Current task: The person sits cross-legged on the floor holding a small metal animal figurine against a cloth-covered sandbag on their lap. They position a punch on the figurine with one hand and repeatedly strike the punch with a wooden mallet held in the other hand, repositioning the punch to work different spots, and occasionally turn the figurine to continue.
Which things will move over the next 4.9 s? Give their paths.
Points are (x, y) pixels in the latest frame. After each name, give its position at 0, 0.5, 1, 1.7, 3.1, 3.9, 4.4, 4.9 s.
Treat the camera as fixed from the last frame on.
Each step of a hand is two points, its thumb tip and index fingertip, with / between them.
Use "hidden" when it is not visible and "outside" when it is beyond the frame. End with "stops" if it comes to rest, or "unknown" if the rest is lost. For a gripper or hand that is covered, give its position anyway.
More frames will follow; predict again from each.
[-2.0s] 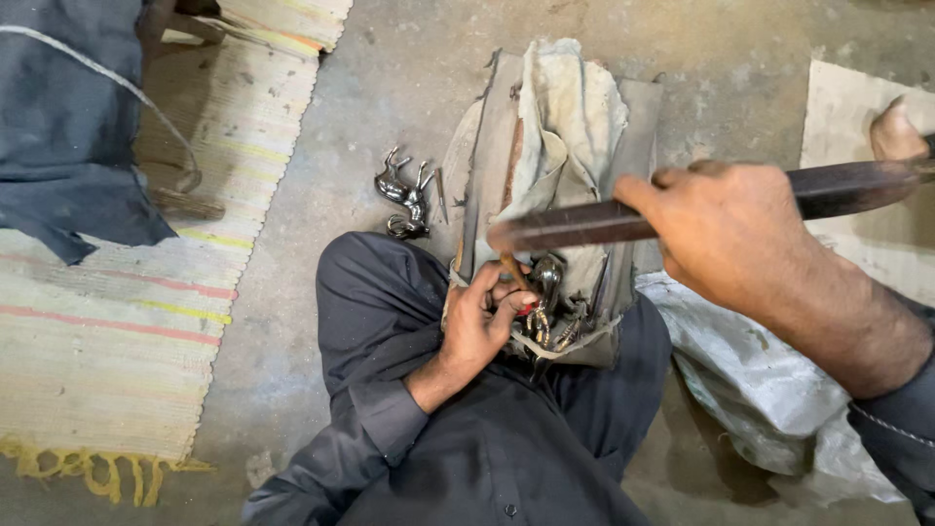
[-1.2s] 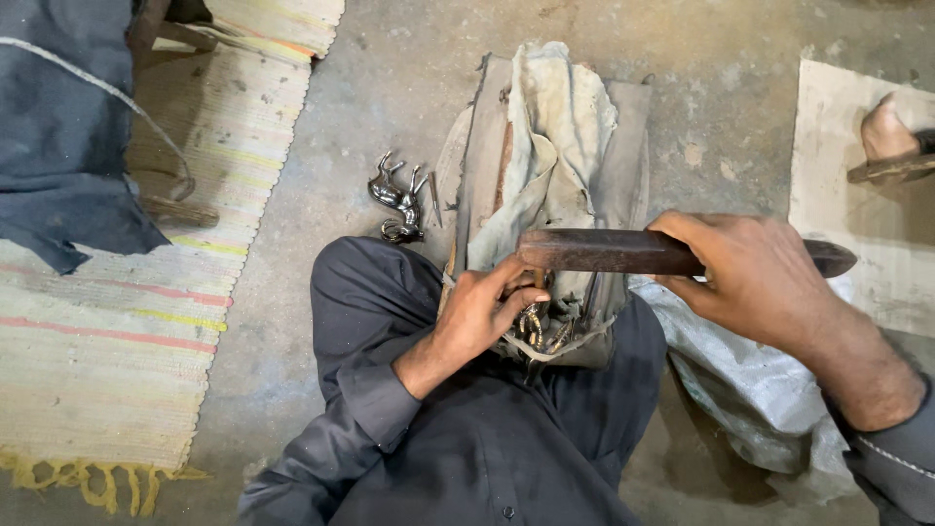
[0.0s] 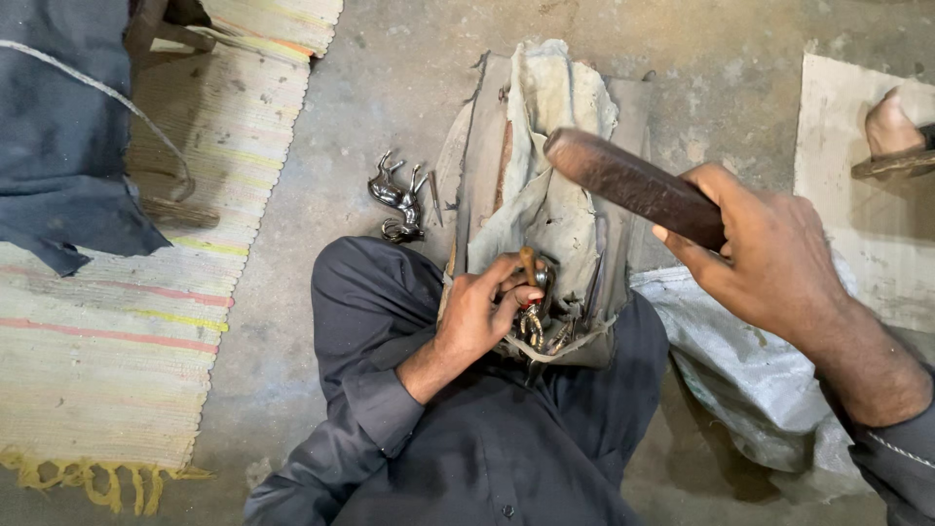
dark wooden mallet stick: (675, 206) (664, 201) (722, 225) (695, 224) (705, 287) (719, 293) (710, 325) (707, 286)
small wooden-handled punch: (529, 272) (527, 271) (531, 273) (529, 274) (563, 287) (571, 294) (560, 287) (568, 288)
left hand: (532, 291)/(531, 255) (525, 291)/(526, 256) (540, 293)/(533, 257) (532, 293)/(528, 254) (561, 307)/(560, 277) (565, 314)/(573, 284) (555, 308)/(566, 275) (563, 308)/(574, 276)
right hand: (665, 239)/(684, 202) (654, 233)/(675, 198) (696, 237)/(669, 209) (682, 249)/(669, 213) (703, 308)/(716, 267) (707, 313)/(728, 282) (698, 339)/(701, 300) (704, 311)/(711, 272)

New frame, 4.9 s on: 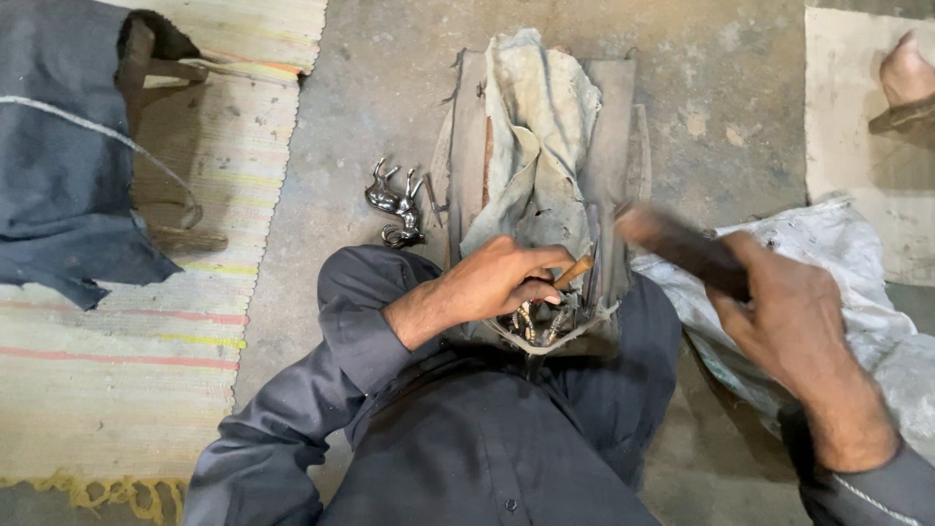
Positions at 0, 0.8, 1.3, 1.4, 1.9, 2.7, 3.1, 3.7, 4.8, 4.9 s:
dark wooden mallet stick: (713, 263) (731, 295) (738, 260) (718, 277) (697, 301) (721, 248) (739, 255) (740, 271) (757, 298) (764, 291)
small wooden-handled punch: (567, 278) (569, 284) (571, 284) (573, 285) (544, 273) (540, 279) (546, 286) (534, 273) (562, 308) (560, 307)
left hand: (564, 299)/(572, 265) (565, 308)/(569, 276) (566, 307)/(574, 273) (565, 308)/(576, 278) (545, 295)/(554, 254) (540, 302)/(548, 262) (539, 307)/(554, 269) (537, 292)/(540, 259) (563, 333)/(553, 306) (563, 334)/(554, 305)
right hand: (712, 288)/(716, 248) (711, 310)/(711, 265) (718, 281)/(745, 262) (713, 301)/(719, 260) (686, 323)/(704, 298) (701, 266)/(684, 231) (719, 271)/(699, 241) (708, 289)/(691, 250) (732, 319)/(698, 254) (741, 308)/(719, 249)

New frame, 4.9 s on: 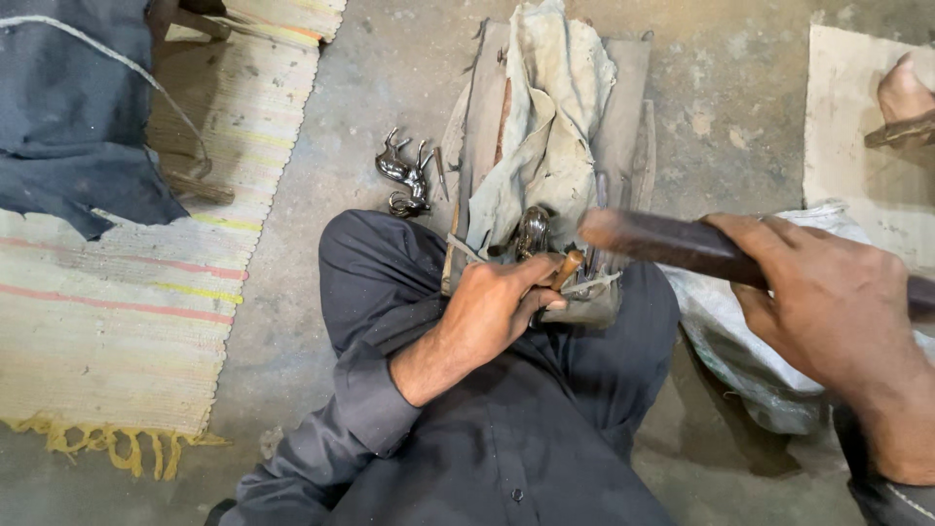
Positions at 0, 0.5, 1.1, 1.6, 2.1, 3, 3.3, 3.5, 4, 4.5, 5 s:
dark wooden mallet stick: (763, 263) (764, 290) (764, 302) (740, 303) (747, 280) (752, 289) (752, 294) (752, 303) (751, 307) stops
small wooden-handled punch: (562, 273) (572, 287) (570, 299) (531, 266) (541, 290) hidden hidden hidden hidden hidden hidden
left hand: (564, 300)/(558, 270) (544, 300)/(563, 279) (545, 314)/(563, 290) (532, 283)/(522, 251) (542, 301)/(544, 275) (536, 307)/(543, 281) (525, 306)/(547, 281) (542, 313)/(547, 294) (545, 316)/(547, 295) (544, 319)/(548, 299) (542, 323)/(553, 298)
right hand: (740, 280)/(722, 220) (736, 305)/(712, 243) (736, 322)/(719, 262) (720, 321)/(708, 265) (729, 303)/(697, 240) (753, 297)/(716, 261) (751, 310)/(726, 265) (755, 326)/(724, 277) (749, 328)/(728, 279) (753, 328)/(729, 287) (753, 324)/(731, 289)

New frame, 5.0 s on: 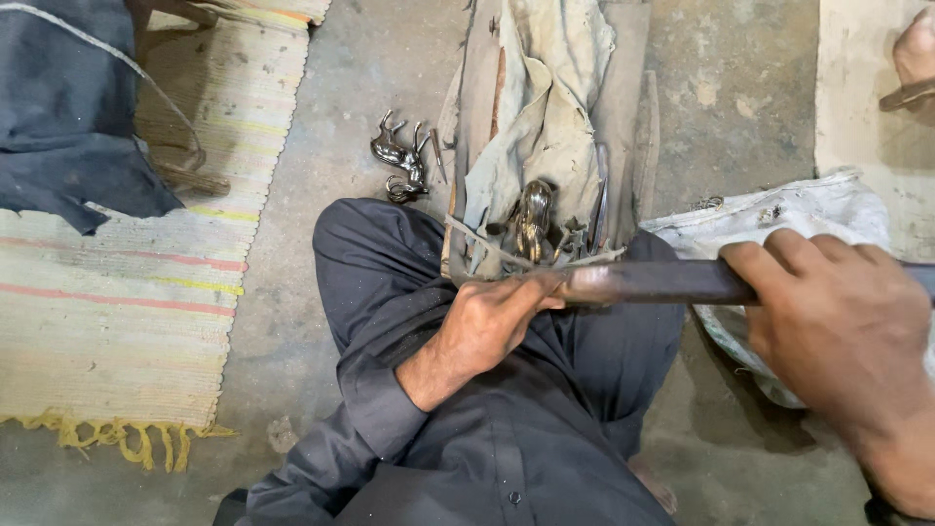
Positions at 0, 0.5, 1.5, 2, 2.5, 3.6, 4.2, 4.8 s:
dark wooden mallet stick: (767, 282) (732, 287) (773, 291) (771, 298) (769, 300) (693, 305) (648, 327) (669, 278)
small wooden-handled punch: hidden (574, 257) (591, 272) (591, 277) (589, 280) (462, 196) (530, 161) (577, 177)
left hand: (546, 303)/(556, 277) (562, 277)/(583, 237) (551, 287)/(584, 264) (556, 288)/(580, 268) (563, 295)/(578, 275) (484, 218)/(471, 187) (539, 191)/(540, 156) (569, 200)/(589, 181)
right hand: (765, 295)/(741, 259) (712, 305)/(721, 270) (771, 315)/(765, 272) (772, 327)/(767, 284) (766, 320)/(756, 278) (675, 330)/(693, 302) (630, 319)/(623, 305) (647, 290)/(642, 268)

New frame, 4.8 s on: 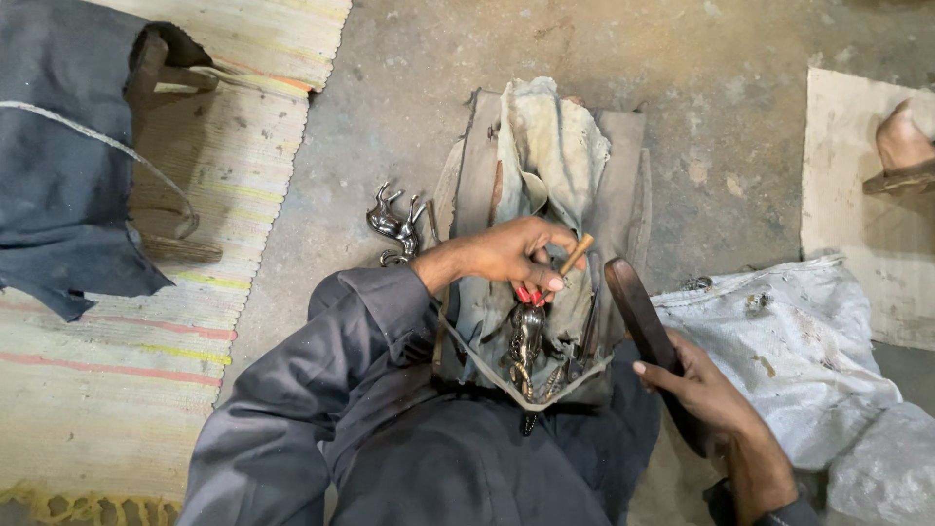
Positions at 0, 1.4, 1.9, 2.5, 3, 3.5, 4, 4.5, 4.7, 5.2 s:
dark wooden mallet stick: (657, 355) (700, 264) (708, 294) (721, 303) (682, 283) (678, 280) (701, 235) (686, 282) (698, 283) (705, 285)
small wooden-handled punch: (570, 262) (566, 266) (568, 275) (555, 271) (558, 265) (550, 270) (553, 268) (557, 268) (558, 272) (559, 280)
left hand: (561, 287)/(582, 263) (558, 295)/(566, 273) (555, 303)/(569, 280) (547, 302)/(561, 270) (548, 294)/(563, 273) (542, 303)/(556, 276) (545, 299)/(560, 273) (549, 297)/(564, 271) (552, 302)/(561, 276) (549, 310)/(564, 274)
right hand: (635, 366)/(631, 340) (683, 294)/(699, 259) (691, 304)/(692, 265) (694, 315)/(679, 275) (661, 302)/(675, 276) (662, 302)/(674, 277) (671, 272)/(677, 241) (663, 296)/(671, 267) (674, 292)/(676, 257) (690, 298)/(681, 256)

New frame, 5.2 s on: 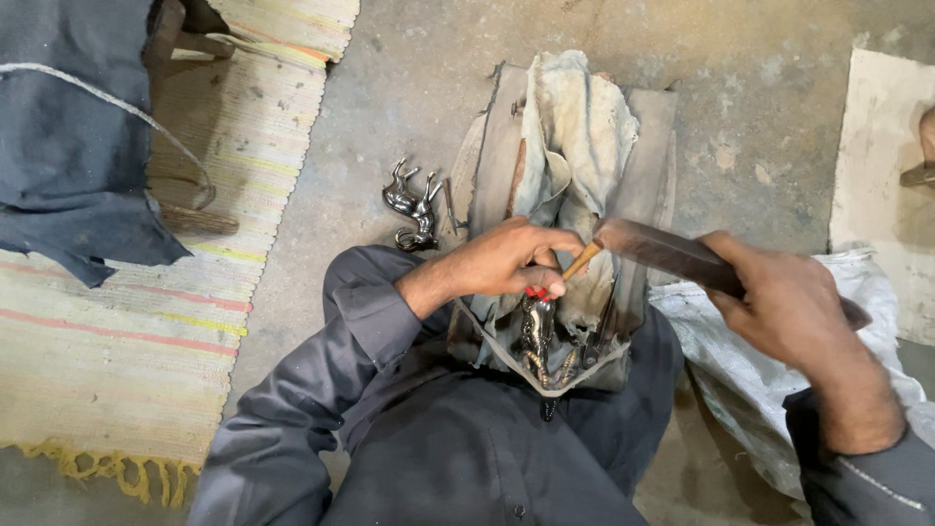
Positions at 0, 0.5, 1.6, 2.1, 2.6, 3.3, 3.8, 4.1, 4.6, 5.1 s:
dark wooden mallet stick: (728, 275) (732, 243) (745, 279) (743, 285) (739, 282) (725, 292) (710, 262) (742, 278) (733, 250) (748, 288)
small wooden-handled punch: (577, 264) (572, 256) (571, 269) (572, 272) (568, 274) (563, 274) (558, 275) (559, 285) (550, 279) (557, 287)
left hand: (565, 295)/(582, 259) (567, 286)/(569, 249) (564, 291)/(570, 260) (556, 298)/(574, 262) (554, 296)/(569, 265) (546, 294)/(571, 263) (551, 298)/(559, 265) (550, 309)/(554, 280) (550, 303)/(554, 267) (553, 308)/(558, 279)
right hand: (711, 288)/(705, 245) (715, 272)/(727, 232) (721, 282)/(726, 245) (720, 296)/(721, 259) (713, 290)/(723, 258) (705, 301)/(714, 268) (701, 292)/(701, 247) (716, 293)/(710, 251) (715, 281)/(743, 254) (729, 300)/(709, 261)

